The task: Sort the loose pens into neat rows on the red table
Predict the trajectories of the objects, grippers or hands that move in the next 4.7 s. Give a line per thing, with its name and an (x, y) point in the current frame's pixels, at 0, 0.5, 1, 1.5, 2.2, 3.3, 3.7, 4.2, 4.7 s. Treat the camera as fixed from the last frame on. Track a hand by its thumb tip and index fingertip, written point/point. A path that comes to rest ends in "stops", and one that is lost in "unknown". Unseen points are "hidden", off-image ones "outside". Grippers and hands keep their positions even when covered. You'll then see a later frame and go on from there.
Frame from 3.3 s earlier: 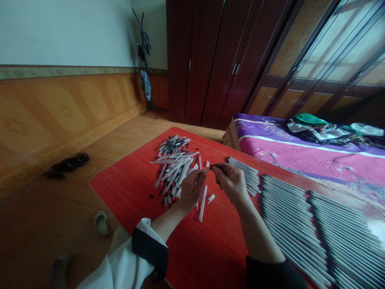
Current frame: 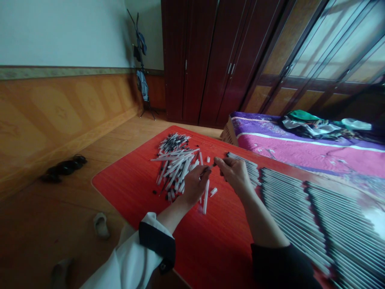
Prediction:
white pen with black tip: (202, 174) (201, 173) (203, 175) (202, 171) (189, 149) (169, 84) (192, 98) (202, 139) (224, 170)
left hand: (209, 170)/(211, 169) (209, 170)/(210, 168) (210, 171)/(212, 169) (206, 167)/(208, 168) (183, 139)/(183, 142) (160, 54)/(163, 66) (191, 71)/(190, 85) (203, 121)/(202, 128) (179, 145)/(179, 149)
right hand: (215, 160)/(214, 167) (214, 161)/(212, 164) (220, 161)/(219, 157) (220, 159)/(218, 163) (214, 151)/(210, 152) (187, 82)/(190, 99) (219, 97)/(213, 113) (220, 149)/(212, 152) (235, 175)/(230, 178)

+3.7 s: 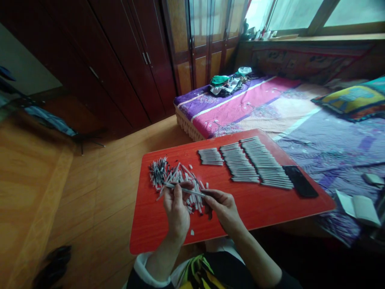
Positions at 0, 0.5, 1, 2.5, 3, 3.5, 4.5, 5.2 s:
white pen with black tip: (186, 190) (193, 186) (205, 173) (213, 166) stops
left hand: (179, 184)/(179, 184) (190, 182)/(189, 181) (180, 193)/(179, 191) (174, 214)/(175, 212) (177, 214)/(179, 212) (183, 212)/(181, 211) (191, 206)/(193, 197) (179, 183)/(176, 175)
right hand: (204, 196)/(200, 192) (206, 189)/(202, 189) (212, 175)/(211, 177) (200, 207)/(202, 208) (195, 221)/(196, 222) (208, 205)/(210, 204) (207, 203)/(210, 204) (208, 198)/(211, 200)

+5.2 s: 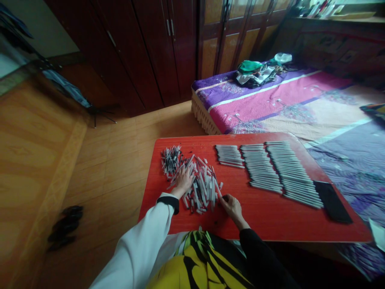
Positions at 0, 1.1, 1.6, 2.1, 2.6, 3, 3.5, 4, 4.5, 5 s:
bunch of black pen refills: (171, 160) (173, 158) (175, 159) (182, 162) (184, 165) (184, 165) (184, 165) (184, 164) (190, 171) (184, 181)
left hand: (193, 177)/(190, 168) (173, 163)/(166, 159) (172, 168)/(170, 164) (180, 176)/(180, 173) (190, 189)/(193, 187) (199, 200)/(201, 197) (169, 167)/(165, 162) (181, 159)/(179, 152) (193, 176)/(193, 168) (184, 220)/(185, 199)

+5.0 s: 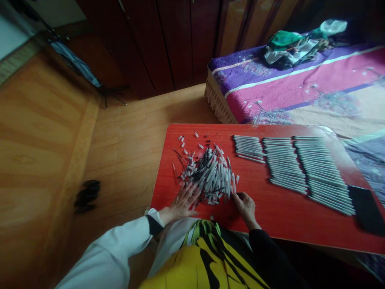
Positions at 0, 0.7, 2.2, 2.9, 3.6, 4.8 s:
translucent white pen barrel: (233, 185) (235, 184) (235, 184) (236, 185) (230, 199) hidden
left hand: (198, 210)/(200, 190) (190, 188)/(185, 170) (206, 148)/(205, 141) (228, 157)/(226, 150) (216, 206)/(216, 188) (200, 198)/(200, 195)
right hand: (234, 194)/(235, 196) (234, 193)/(236, 196) (236, 192)/(236, 196) (239, 193)/(237, 197) (240, 212)/(238, 213) (220, 197)/(217, 194)

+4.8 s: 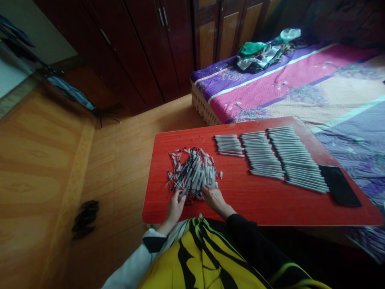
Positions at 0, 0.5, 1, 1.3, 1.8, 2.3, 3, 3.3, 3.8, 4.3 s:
left hand: (184, 195)/(185, 193) (185, 193)/(187, 192) (192, 195)/(193, 193) (177, 195)/(179, 195) (175, 205)/(169, 201) (172, 200)/(169, 197) (165, 178)/(164, 179) (167, 179)/(167, 182) (165, 179)/(165, 182) (165, 182)/(164, 183)
right hand: (204, 193)/(202, 191) (205, 191)/(199, 185) (211, 178)/(209, 183) (209, 180)/(208, 184) (206, 184)/(206, 188) (210, 182)/(210, 186) (216, 183)/(216, 186) stops

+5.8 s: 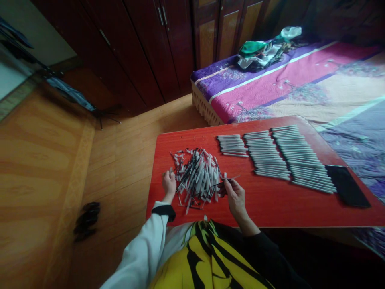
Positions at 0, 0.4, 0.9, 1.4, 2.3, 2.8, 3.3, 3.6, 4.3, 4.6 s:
thin black pen refill: (224, 181) (223, 184) (227, 185) (233, 182) hidden hidden hidden hidden hidden hidden
left hand: (174, 174)/(175, 173) (169, 173)/(169, 174) (187, 167)/(187, 166) (209, 191)/(211, 190) (210, 195)/(212, 195) (195, 195)/(196, 204) (201, 195)/(199, 205) (206, 196)/(207, 200) (216, 202)/(220, 202) (216, 203)/(221, 203)
right hand: (225, 180)/(222, 182) (224, 183)/(222, 186) (227, 184)/(224, 187) (235, 182)/(230, 181) (233, 193)/(235, 180) (228, 189)/(227, 191) (224, 195)/(223, 196) (225, 195)/(223, 193) (223, 199)/(222, 196) (222, 200)/(222, 196)

